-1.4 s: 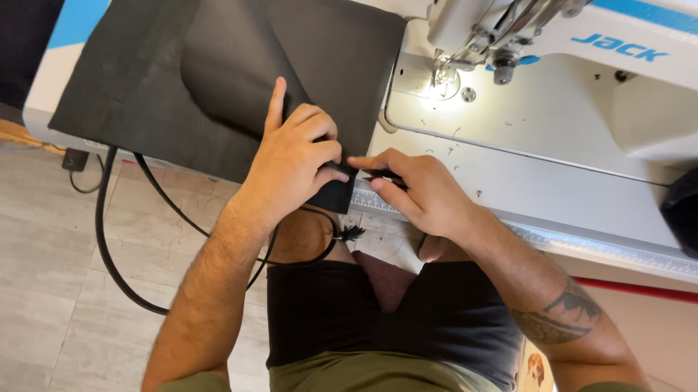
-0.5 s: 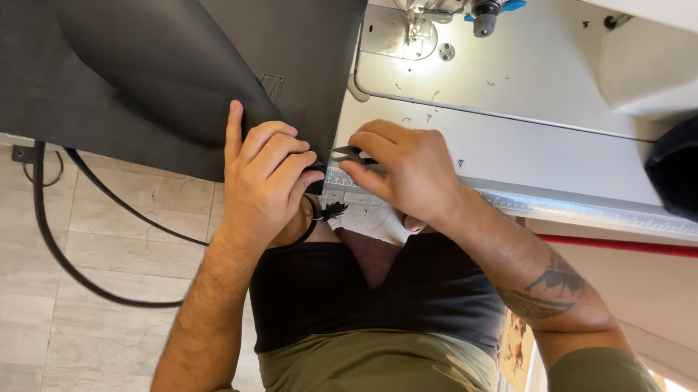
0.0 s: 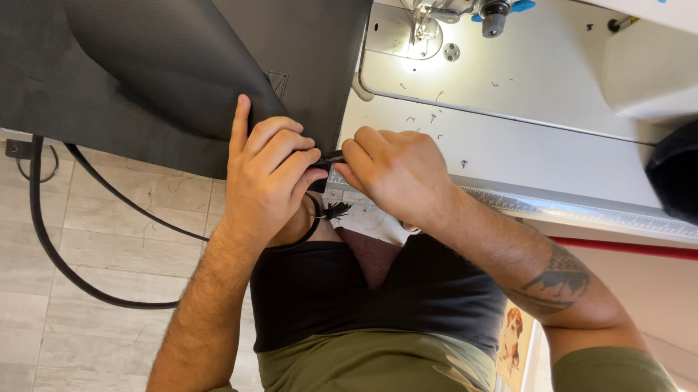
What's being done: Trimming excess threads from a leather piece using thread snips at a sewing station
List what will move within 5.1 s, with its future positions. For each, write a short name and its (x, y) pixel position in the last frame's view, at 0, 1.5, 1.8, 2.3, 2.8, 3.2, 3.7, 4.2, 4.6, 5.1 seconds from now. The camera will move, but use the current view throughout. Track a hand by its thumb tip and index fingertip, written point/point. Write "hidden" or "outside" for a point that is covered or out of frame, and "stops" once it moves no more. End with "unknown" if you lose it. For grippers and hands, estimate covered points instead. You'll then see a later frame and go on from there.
black leather piece with straps: (180, 68) (157, 54) (154, 44) (161, 40) (177, 51) (174, 54) (162, 51) (153, 54) (149, 48) (152, 53)
black thread snips: (337, 159) (346, 128) (355, 142) (359, 142) (361, 149) (340, 154) (330, 159) (350, 155) (351, 170) (340, 183)
left hand: (333, 164)/(316, 156) (334, 137)/(311, 136) (321, 126)/(311, 146) (319, 155)/(305, 155) (329, 171)/(315, 140) (330, 171)/(316, 141) (330, 173)/(315, 143) (329, 172)/(315, 144) (327, 166)/(316, 146) (306, 165)/(292, 167)
right hand: (336, 160)/(364, 161) (343, 134)/(346, 132) (339, 147)/(350, 139) (339, 144)/(354, 138) (351, 154)/(356, 140) (345, 160)/(355, 152) (349, 162)/(354, 164) (338, 162)/(341, 141) (339, 178)/(344, 160) (337, 192)/(343, 176)

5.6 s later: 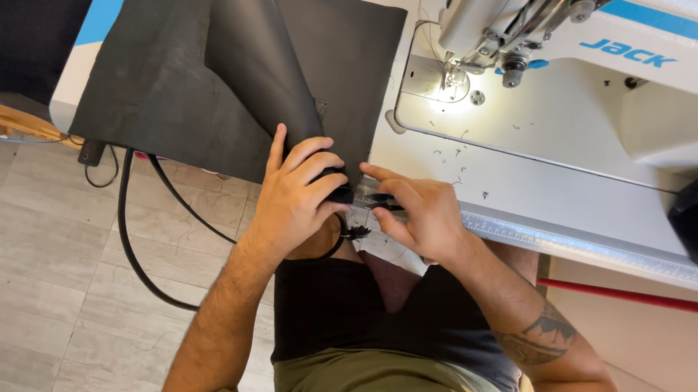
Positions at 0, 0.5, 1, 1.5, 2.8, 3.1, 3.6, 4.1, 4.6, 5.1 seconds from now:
black thread snips: (382, 201) (376, 200) (372, 208) (372, 207) (380, 205) (387, 182) (366, 184) (376, 179) (379, 185) (375, 188)
left hand: (354, 207)/(344, 181) (359, 200)/(352, 173) (356, 191)/(348, 180) (358, 188)/(350, 180) (360, 191)/(346, 185) (361, 189)/(346, 186) (361, 189)/(346, 185) (361, 191)/(346, 186) (361, 185)/(345, 180) (357, 178)/(334, 180)
right hand: (374, 210)/(380, 198) (369, 208)/(376, 194) (372, 217)/(380, 204) (371, 215)/(379, 204) (375, 211)/(381, 197) (382, 189)/(389, 177) (373, 185)/(379, 179) (374, 185)/(385, 178) (368, 188)/(373, 179) (365, 193)/(376, 183)

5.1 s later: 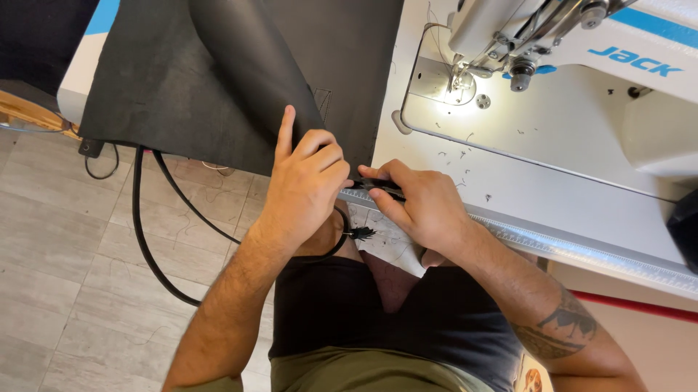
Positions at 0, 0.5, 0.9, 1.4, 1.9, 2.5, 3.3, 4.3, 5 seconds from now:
black leather piece with straps: (240, 78) (243, 81) (243, 79) (248, 77) (246, 80) (242, 81) (252, 87) (247, 80) (249, 80)
black thread snips: (380, 186) (381, 190) (382, 189) (380, 191) (375, 179) (379, 174) (368, 183) (386, 191) (375, 204)
left hand: (361, 176)/(339, 177) (357, 185)/(346, 177) (360, 184)/(351, 184) (361, 182)/(349, 184) (361, 183)/(351, 184) (360, 183)/(350, 184) (361, 182)/(348, 181) (362, 184)/(350, 180) (359, 190)/(344, 188)
right hand: (370, 190)/(380, 181) (371, 194)/(383, 184) (372, 194)/(383, 184) (370, 197)/(379, 183) (370, 187)/(368, 167) (381, 180)/(381, 166) (372, 181)/(384, 180) (383, 192)/(374, 181) (380, 203)/(364, 189)

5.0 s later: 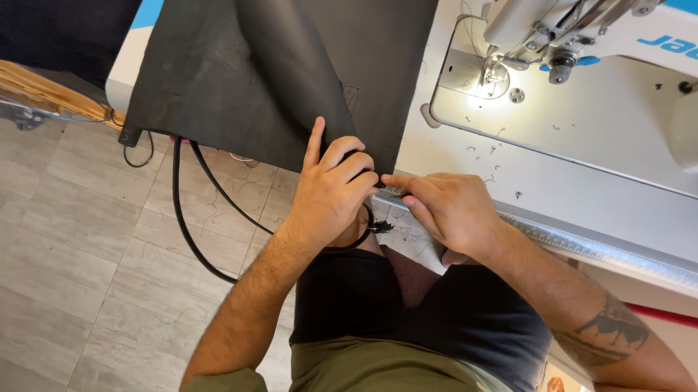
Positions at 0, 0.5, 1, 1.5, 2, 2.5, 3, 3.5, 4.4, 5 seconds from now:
black leather piece with straps: (281, 71) (278, 77) (343, 79) (406, 100) (402, 112) (401, 116) (402, 118) (405, 121) (408, 119) (395, 120)
black thread snips: (401, 196) (441, 200) (444, 213) (457, 230) (460, 219) (462, 217) (462, 215) (462, 219) (505, 223) (496, 217)
left hand: (386, 182)/(371, 180) (382, 190)/(374, 179) (434, 167)/(433, 167) (455, 182)/(456, 190) (451, 183)/(455, 186) (450, 181)/(457, 185) (451, 183)/(457, 186) (452, 185)/(457, 189) (458, 188)/(452, 196) (455, 193)/(450, 194)
right hand: (406, 195)/(390, 181) (438, 202)/(419, 193) (453, 212)/(428, 217) (468, 214)/(439, 228) (473, 204)/(445, 213) (474, 203)/(447, 214) (472, 203)/(450, 216) (469, 207)/(451, 221) (475, 217)/(487, 216) (466, 201)/(485, 209)

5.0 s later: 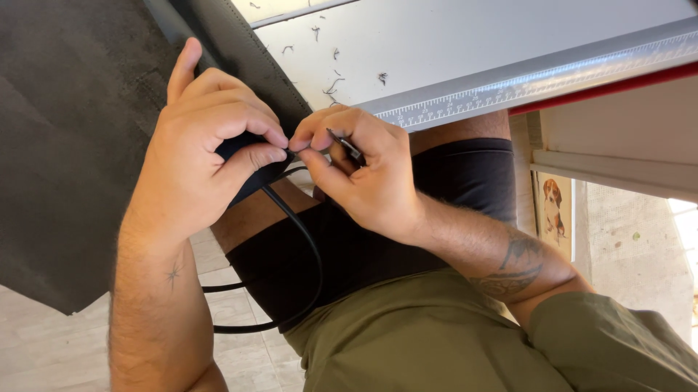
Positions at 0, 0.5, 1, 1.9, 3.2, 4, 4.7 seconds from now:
black leather piece with straps: (93, 109) (85, 112) (38, 120) outside outside outside (21, 124)
black thread snips: (348, 148) (337, 143) (337, 149) (346, 144) (437, 99) (305, 136) (364, 206)
left hand: (288, 139)/(278, 148) (290, 137)/(277, 145) (298, 142)/(280, 145) (291, 146)/(272, 157) (273, 136)/(264, 144) (282, 154)/(267, 162) (246, 84)/(272, 104)
right hand: (302, 147)/(322, 151) (310, 146)/(316, 147) (295, 149)/(315, 151) (296, 155)/(326, 154) (391, 108)/(402, 110) (331, 135)/(319, 121) (333, 214)/(337, 201)

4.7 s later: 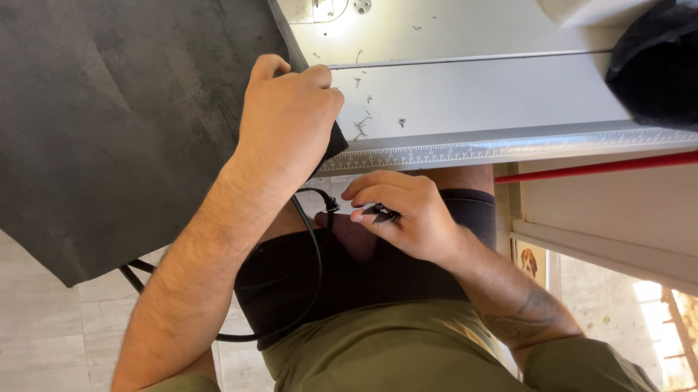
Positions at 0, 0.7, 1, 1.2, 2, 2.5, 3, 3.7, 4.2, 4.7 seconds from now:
black leather piece with straps: (136, 103) (109, 121) (137, 126) (137, 126) (137, 126) (155, 164) (151, 156) (118, 132) (84, 115) (81, 116)
black thread snips: (378, 212) (472, 151) (529, 128) (574, 187) (429, 99) (454, 55) stops
left hand: (295, 111)/(312, 129) (268, 151)/(281, 163) (377, 130)/(343, 58) (478, 222)/(472, 163) (351, 200)/(334, 143) (261, 155)/(273, 147) (250, 153)/(253, 139) (250, 151)/(252, 137) (250, 152)/(251, 143) (248, 152)/(251, 142)
right hand: (353, 215)/(355, 207) (446, 131)/(423, 135) (509, 108)/(487, 114) (545, 155)/(517, 157) (395, 93)/(410, 104) (303, 99)/(300, 83) (322, 101)/(318, 94) (311, 142)/(320, 137) (271, 108)/(285, 114) (302, 167)/(306, 172)

